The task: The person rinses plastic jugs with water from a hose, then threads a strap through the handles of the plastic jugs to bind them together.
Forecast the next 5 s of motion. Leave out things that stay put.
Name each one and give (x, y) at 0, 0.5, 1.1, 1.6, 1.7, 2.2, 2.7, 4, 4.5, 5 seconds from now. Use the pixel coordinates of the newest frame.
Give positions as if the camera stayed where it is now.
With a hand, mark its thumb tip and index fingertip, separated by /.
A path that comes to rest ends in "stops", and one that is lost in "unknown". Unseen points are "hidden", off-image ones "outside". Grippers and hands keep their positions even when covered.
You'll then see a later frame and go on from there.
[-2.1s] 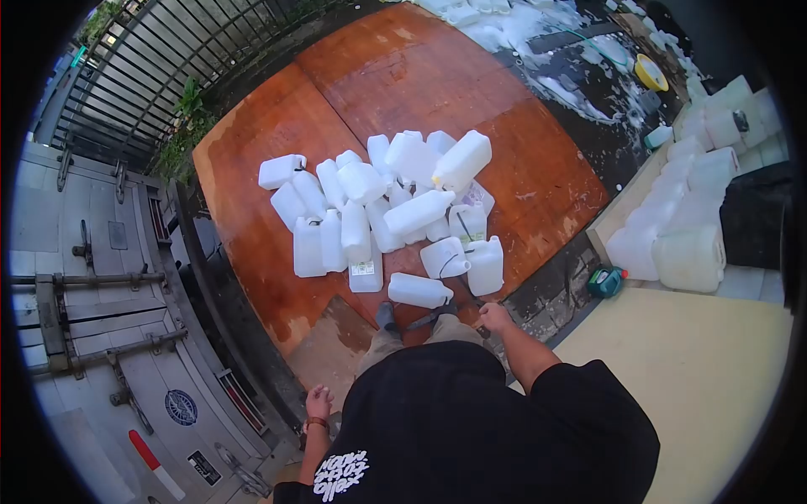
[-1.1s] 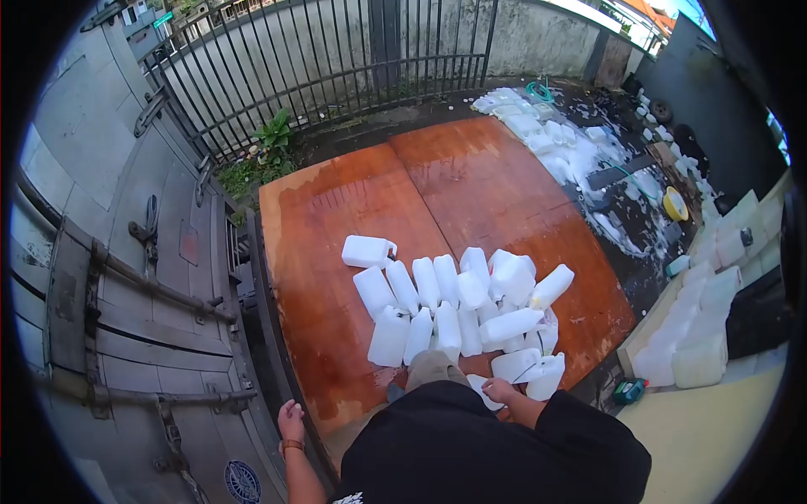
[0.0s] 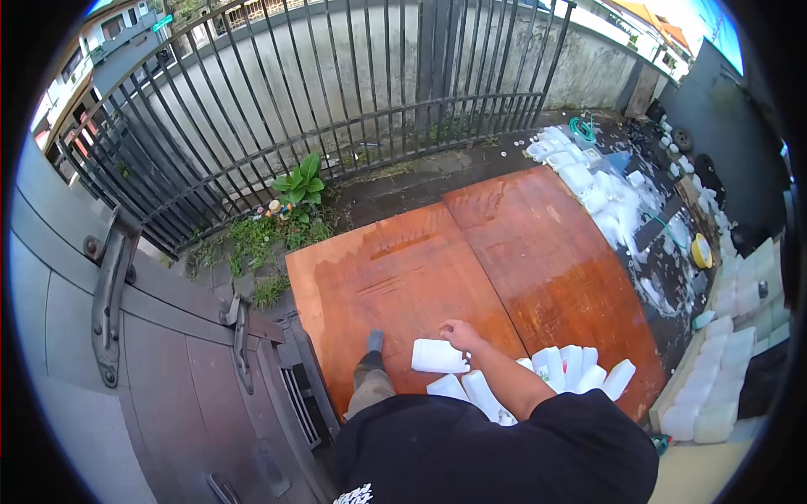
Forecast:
water tap handle: hidden hidden hidden hidden hidden hidden (611, 78) hidden (600, 105) hidden
left hand: (315, 480)/(308, 479) (301, 298)/(301, 300) (407, 157)/(406, 160) (457, 131)/(453, 131) (477, 116)/(474, 118) (566, 51)/(565, 50) (571, 25)/(563, 22) unknown
right hand: (444, 335)/(443, 330) (487, 315)/(490, 318) (547, 204)/(548, 206) (560, 198)/(559, 200) (557, 193)/(557, 196) (583, 169)/(581, 169) (619, 156)/(618, 154) unknown

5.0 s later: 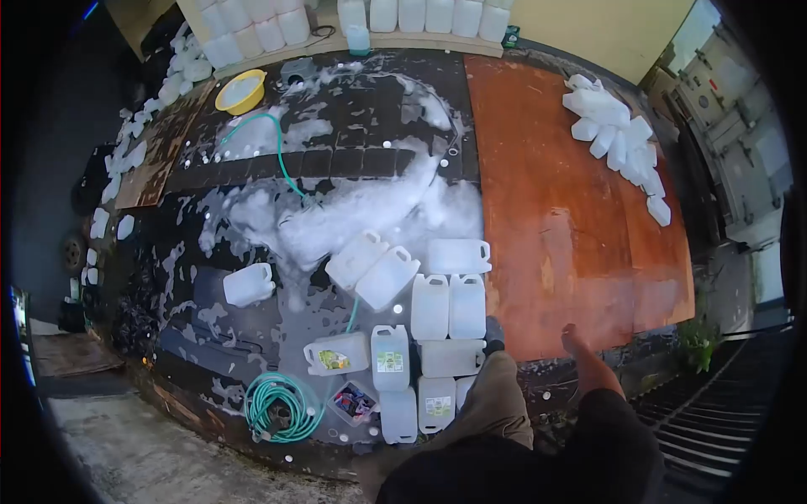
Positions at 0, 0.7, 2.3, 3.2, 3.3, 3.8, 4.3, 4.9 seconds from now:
green garden hose: (275, 122) (275, 122) (275, 122) (275, 122) (275, 122) (267, 123) (252, 120) (269, 87)
left hand: outside/(333, 501) (424, 278)/(415, 282) (342, 72)/(345, 79) (234, 59)/(235, 64) (239, 62)/(240, 66) (249, 77)/(250, 80) (214, 102)/(219, 102) (222, 75)/(226, 75)
right hand: (563, 335)/(563, 332) (669, 202)/(666, 200) (333, 1)/(330, 3) (227, 76)/(228, 78) (230, 93)/(232, 95) (240, 122)/(239, 122) (225, 88)/(226, 90) (240, 86)/(240, 86)

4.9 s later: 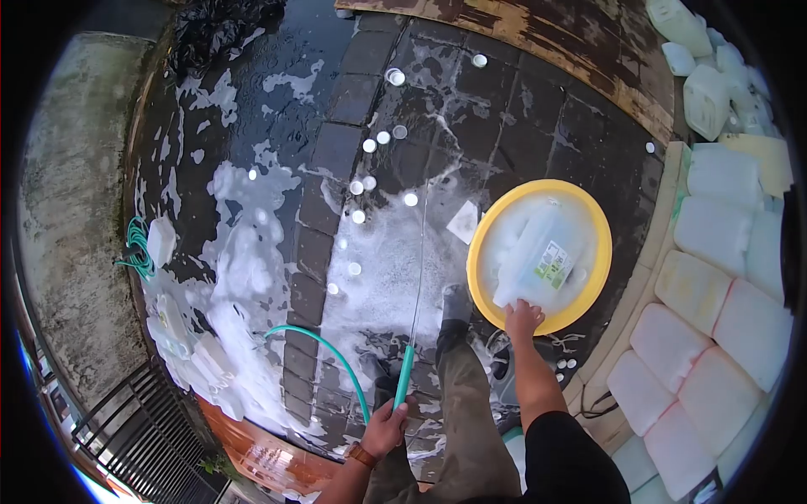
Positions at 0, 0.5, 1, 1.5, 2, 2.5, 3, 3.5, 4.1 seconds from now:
green garden hose: (398, 401) (400, 414) (307, 447) (301, 430) (316, 395) (303, 421) (310, 443) (267, 451) (344, 405)
white plastic jug with green label: (540, 260) (439, 262) (239, 379) (286, 416) (293, 447) (338, 333) (169, 174) (71, 142) (254, 439)
left hand: (405, 405)/(414, 404) (382, 503)/(380, 483) outside outside outside/(258, 496) outside outside unknown
right hand: (510, 310)/(519, 302) (470, 345)/(455, 350) (217, 467)/(217, 455) outside/(226, 492) outside (368, 432)/(398, 392) (230, 437)/(185, 382) unknown

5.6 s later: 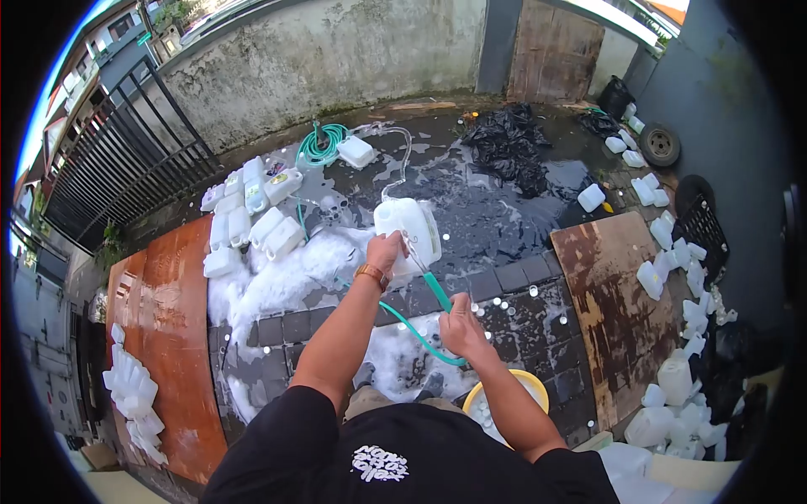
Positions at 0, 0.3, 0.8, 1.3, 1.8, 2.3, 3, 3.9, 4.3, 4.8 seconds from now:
green garden hose: (450, 311) (412, 300) (386, 298) (377, 319) (390, 327) (386, 307) (379, 320) (393, 272) (402, 263) (427, 283)
white plastic jug with green label: (407, 236) (363, 214) (294, 256) (265, 258) (268, 253) (253, 233) (266, 196) (298, 225) (305, 208) (298, 180)
left hand: (399, 231)/(403, 238) (354, 218)/(356, 225) (315, 271)/(308, 274) (296, 296)/(287, 293) (249, 263)/(258, 257) (237, 245)/(244, 237) (267, 250)/(232, 208) (303, 267)/(271, 236) (311, 248)/(275, 217) (289, 199)/(283, 192)
right hand: (444, 310)/(456, 301) (396, 300)/(399, 283) (337, 292)/(340, 280) (287, 272)/(303, 251) (310, 281)/(319, 269) (294, 268)/(314, 249) (314, 270)/(320, 267) (324, 269)/(329, 253) (336, 261)/(340, 249) (392, 274)/(399, 262)

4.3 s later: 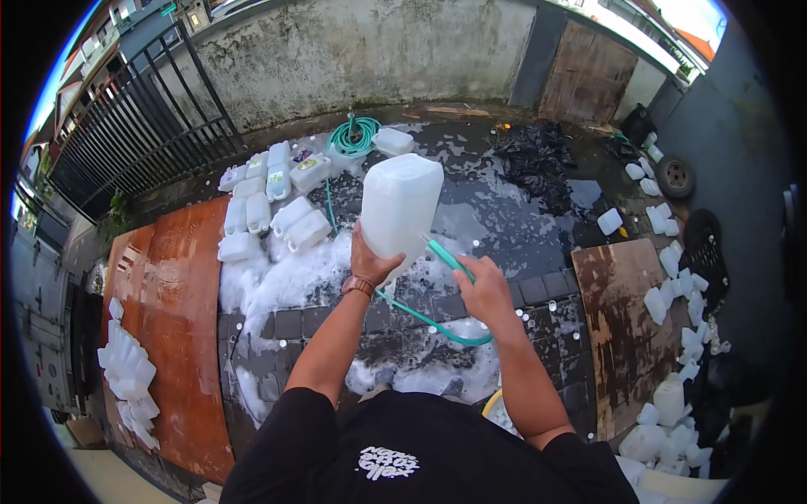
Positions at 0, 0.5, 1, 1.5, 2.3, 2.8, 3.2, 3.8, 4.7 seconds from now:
green garden hose: (464, 273) (477, 295) (470, 336) (499, 349) (489, 440) (428, 344) stops
white plastic jug with green label: (400, 213) (395, 188) (445, 232) (509, 262) (374, 294) (270, 369) (246, 414) (202, 416) (153, 428)
left hand: (402, 256)/(363, 218) (407, 205)/(388, 194) (485, 283)/(444, 235) (557, 337)/(534, 273) (456, 328)/(405, 317) (279, 386)/(271, 392) (201, 444)/(212, 426) (147, 440)/(156, 425) (122, 425)/(130, 429)
right hand: (457, 278)/(457, 265) (489, 290)/(493, 279) (491, 303)/(488, 298) (534, 350)/(533, 343) (557, 434)/(550, 437) (499, 382)/(500, 377) (395, 394)/(398, 387) (262, 352)/(265, 347) (161, 342)/(166, 338)

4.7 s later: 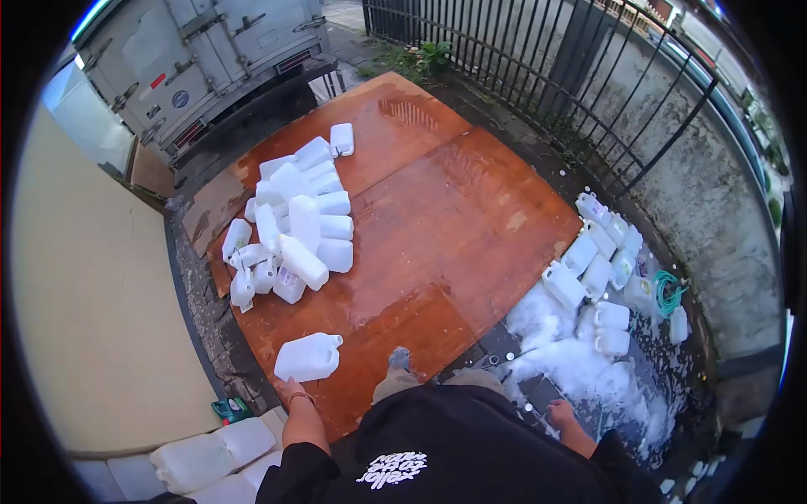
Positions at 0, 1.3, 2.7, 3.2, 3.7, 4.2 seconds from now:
water tap handle: (681, 289) (681, 289) (681, 289) (681, 289) (690, 282) (700, 274)
left hand: (292, 372)/(297, 378) (502, 132)/(498, 138) (706, 144)/(706, 142) (669, 184)/(668, 184) unknown
right hand: (547, 407)/(550, 402) (574, 274)/(573, 278) (656, 233)/(655, 238) (692, 253)/(690, 256) unknown

